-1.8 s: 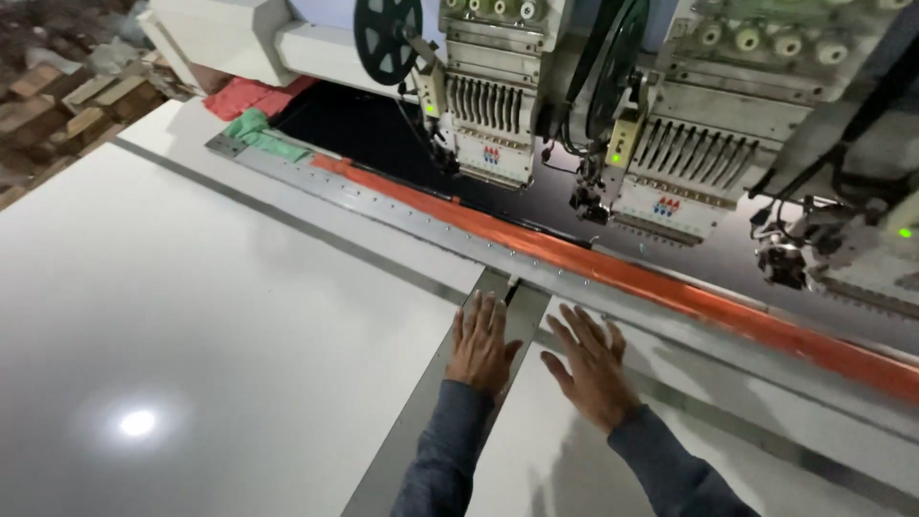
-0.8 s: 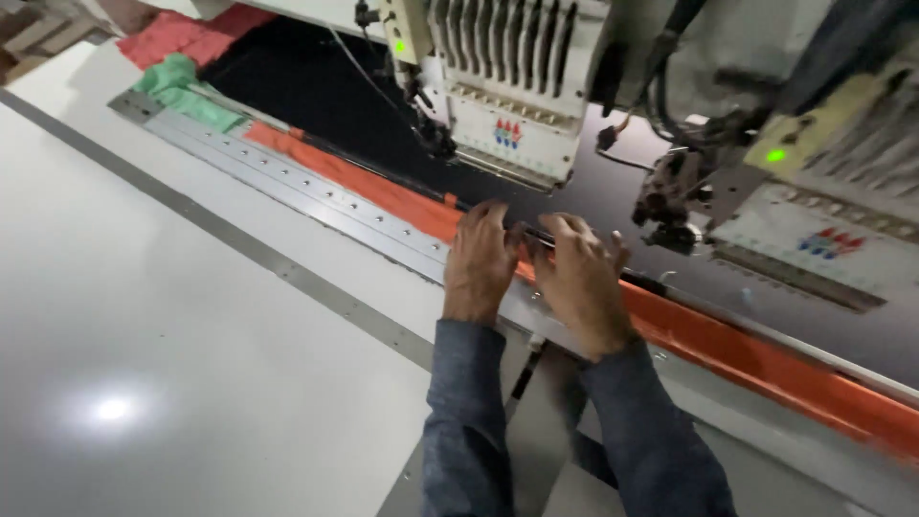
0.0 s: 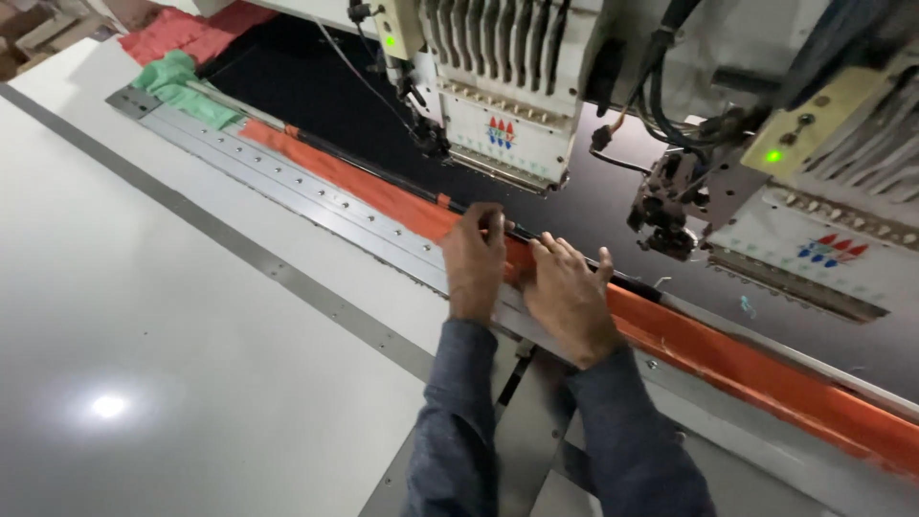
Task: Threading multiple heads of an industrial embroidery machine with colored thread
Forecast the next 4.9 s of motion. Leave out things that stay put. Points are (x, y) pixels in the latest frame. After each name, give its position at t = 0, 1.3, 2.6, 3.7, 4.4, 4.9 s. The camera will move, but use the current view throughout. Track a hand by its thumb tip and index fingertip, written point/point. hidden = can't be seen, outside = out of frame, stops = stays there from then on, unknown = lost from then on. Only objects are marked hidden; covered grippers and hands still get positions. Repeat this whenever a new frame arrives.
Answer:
left hand: (495, 218)/(499, 209) (481, 182)/(465, 205) (501, 214)/(487, 205) (514, 307)/(532, 290) (515, 351)/(542, 329) (539, 390)/(573, 390)
right hand: (530, 283)/(531, 243) (523, 279)/(527, 246) (530, 280)/(532, 247) (580, 361)/(549, 347) (569, 424)/(548, 448) (601, 359)/(561, 362)

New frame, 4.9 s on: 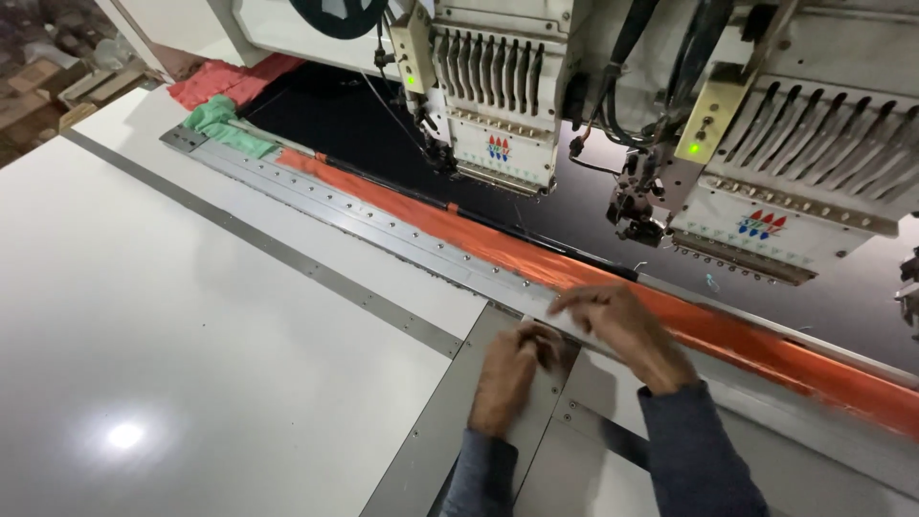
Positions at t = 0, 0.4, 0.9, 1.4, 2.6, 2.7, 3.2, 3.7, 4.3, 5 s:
left hand: (534, 345)/(563, 343) (557, 346)/(582, 345) (515, 318)/(529, 298) (545, 327)/(559, 309) (554, 375)/(578, 385) (548, 337)/(551, 323) (564, 367)/(581, 374) (557, 374)/(573, 390) (549, 376)/(559, 392) (523, 315)/(540, 302)
right hand: (584, 316)/(552, 321) (560, 297)/(539, 292) (565, 327)/(542, 324) (561, 357)/(533, 369) (557, 300)/(534, 298) (558, 328)/(534, 330) (552, 285)/(535, 294) (532, 246)/(530, 261) (523, 243)/(520, 250) (548, 376)/(527, 377)

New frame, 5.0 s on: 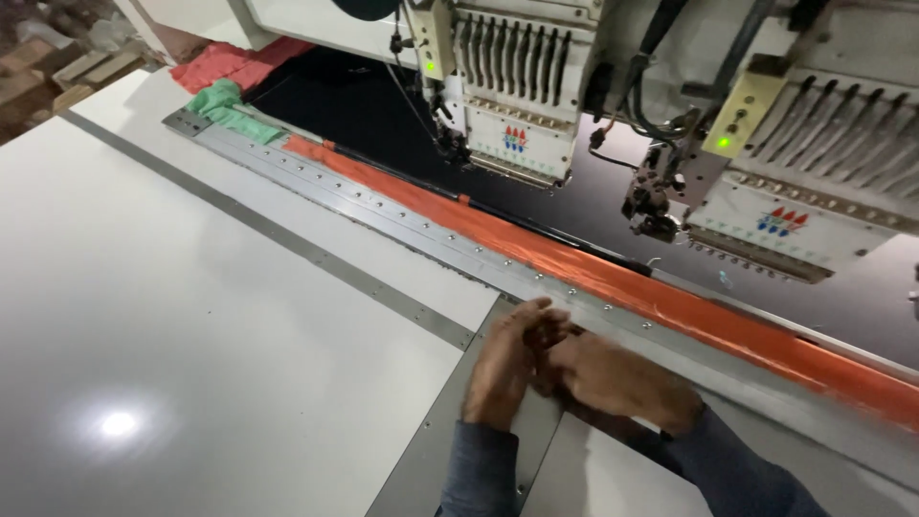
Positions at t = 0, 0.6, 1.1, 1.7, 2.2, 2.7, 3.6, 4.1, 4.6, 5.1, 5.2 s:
left hand: (536, 310)/(552, 297) (555, 349)/(578, 349) (524, 319)/(551, 316) (506, 298)/(528, 285) (615, 354)/(612, 324) (623, 351)/(634, 336) (715, 377)/(729, 380) (722, 372)/(731, 375) (702, 361)/(720, 367) stops
right hand: (559, 371)/(537, 372) (526, 206)/(521, 207) (522, 162)/(526, 173) (506, 264)/(491, 266) (615, 363)/(602, 353) (731, 329)/(727, 318) (726, 270)/(731, 268) (727, 272)/(735, 264) (744, 274)/(753, 285) (734, 259)/(741, 266) (730, 267)/(740, 269)

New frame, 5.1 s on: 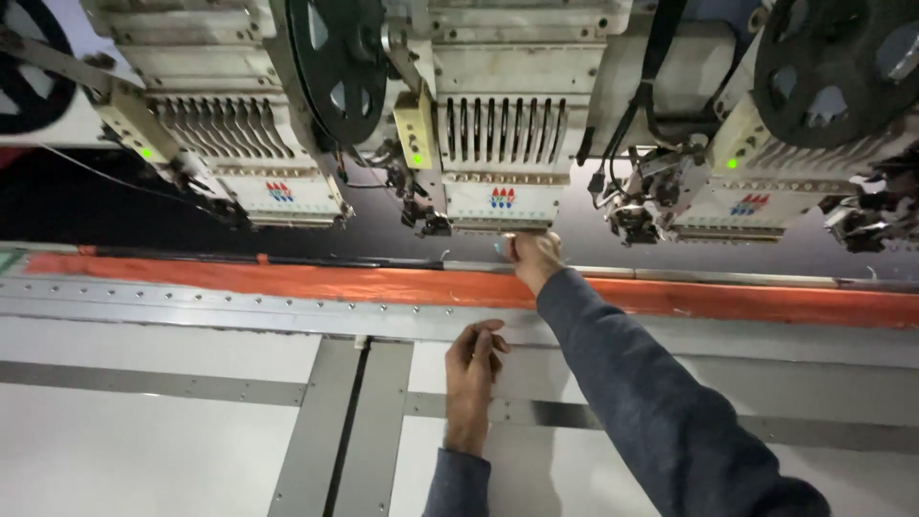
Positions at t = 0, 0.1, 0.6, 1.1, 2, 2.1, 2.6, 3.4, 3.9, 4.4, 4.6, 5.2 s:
thin pale thread: (511, 247) (511, 249) (512, 247) (512, 252) (516, 256) (520, 261) (515, 286) hidden hidden hidden hidden hidden
left hand: (486, 331)/(504, 328) (486, 331)/(504, 329) (467, 328)/(481, 320) (509, 248)/(507, 255) (533, 346)/(545, 347) (525, 347)/(540, 346) (518, 376)/(540, 362) (576, 440)/(593, 419) outside (560, 457)/(582, 433) (608, 483)/(632, 482) (591, 477)/(602, 442)
right hand: (512, 229)/(517, 234) (513, 237)/(518, 236) (516, 246)/(520, 237) (521, 248)/(550, 246) (517, 271)/(518, 274) (537, 287)/(528, 290) (550, 413)/(532, 422) (608, 482)/(590, 494) (621, 420)/(592, 411) (629, 476)/(605, 486) (623, 443)/(598, 437) outside

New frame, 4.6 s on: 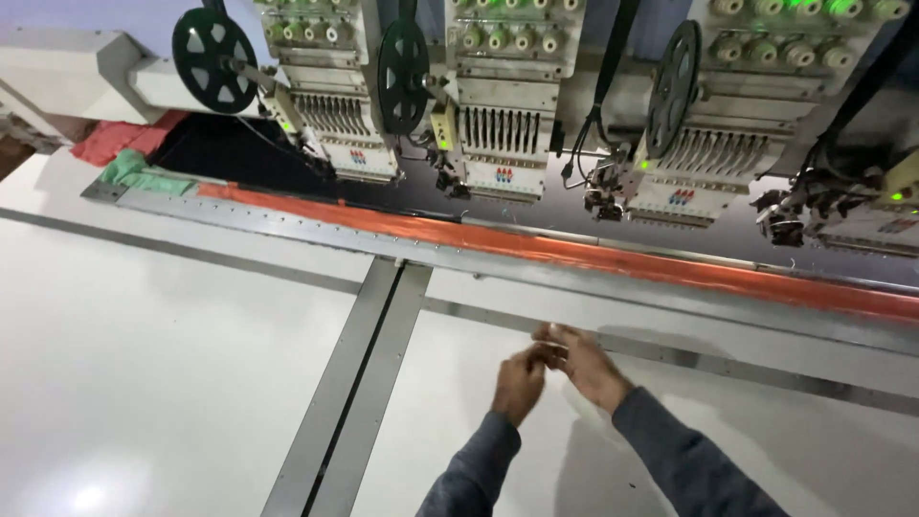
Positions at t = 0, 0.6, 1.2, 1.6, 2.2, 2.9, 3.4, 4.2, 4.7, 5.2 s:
left hand: (538, 355)/(555, 358) (521, 339)/(535, 326) (527, 345)/(546, 349) (537, 399)/(553, 408) (504, 349)/(523, 348) (516, 302)/(530, 296) (525, 329)/(535, 323) (494, 246)/(493, 237) (527, 217)/(526, 221) (518, 296)/(525, 295)
right hand: (548, 328)/(536, 326) (554, 382)/(538, 385) (545, 400)/(533, 413) (557, 342)/(545, 342) (558, 376)/(539, 371) (554, 370)/(532, 369) (529, 278)/(517, 282) (534, 365)/(519, 358) (551, 311)/(545, 306) (514, 226)/(513, 231)

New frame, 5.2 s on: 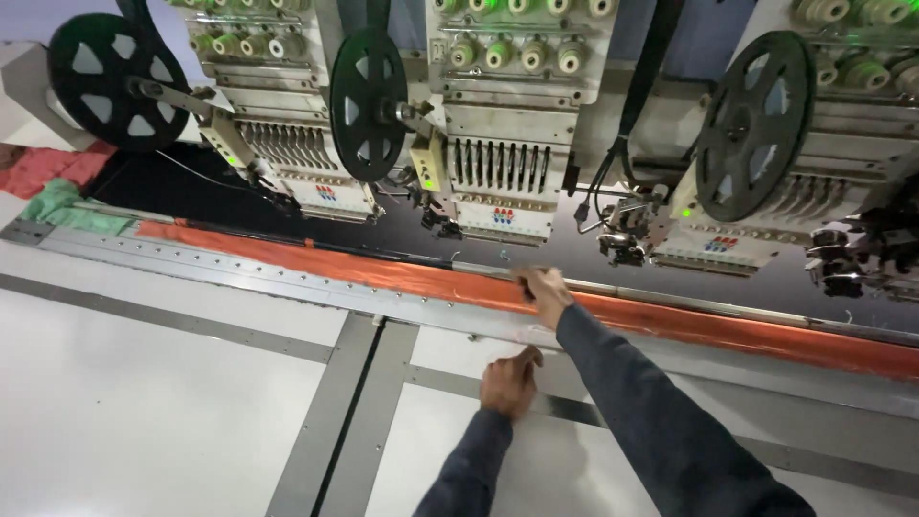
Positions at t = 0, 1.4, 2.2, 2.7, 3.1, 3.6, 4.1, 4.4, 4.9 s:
thin pale thread: hidden hidden (700, 307) (683, 300) (687, 296) (680, 298) (682, 298) (680, 302) (702, 341)
left hand: (527, 366)/(535, 365) (634, 381)/(632, 401) (680, 322)/(693, 330) (662, 307)/(666, 309) (680, 303)/(682, 307) (682, 305)/(683, 310) (673, 306)/(675, 308) (664, 309)/(665, 311) (682, 322)/(682, 327)
right hand: (517, 275)/(516, 280) (641, 369)/(639, 392) (691, 293)/(700, 290) (704, 281)/(695, 282) (693, 281)/(687, 282) (677, 280)/(673, 283) (684, 285)/(678, 289) (691, 291)/(688, 294) (738, 372)/(746, 356)

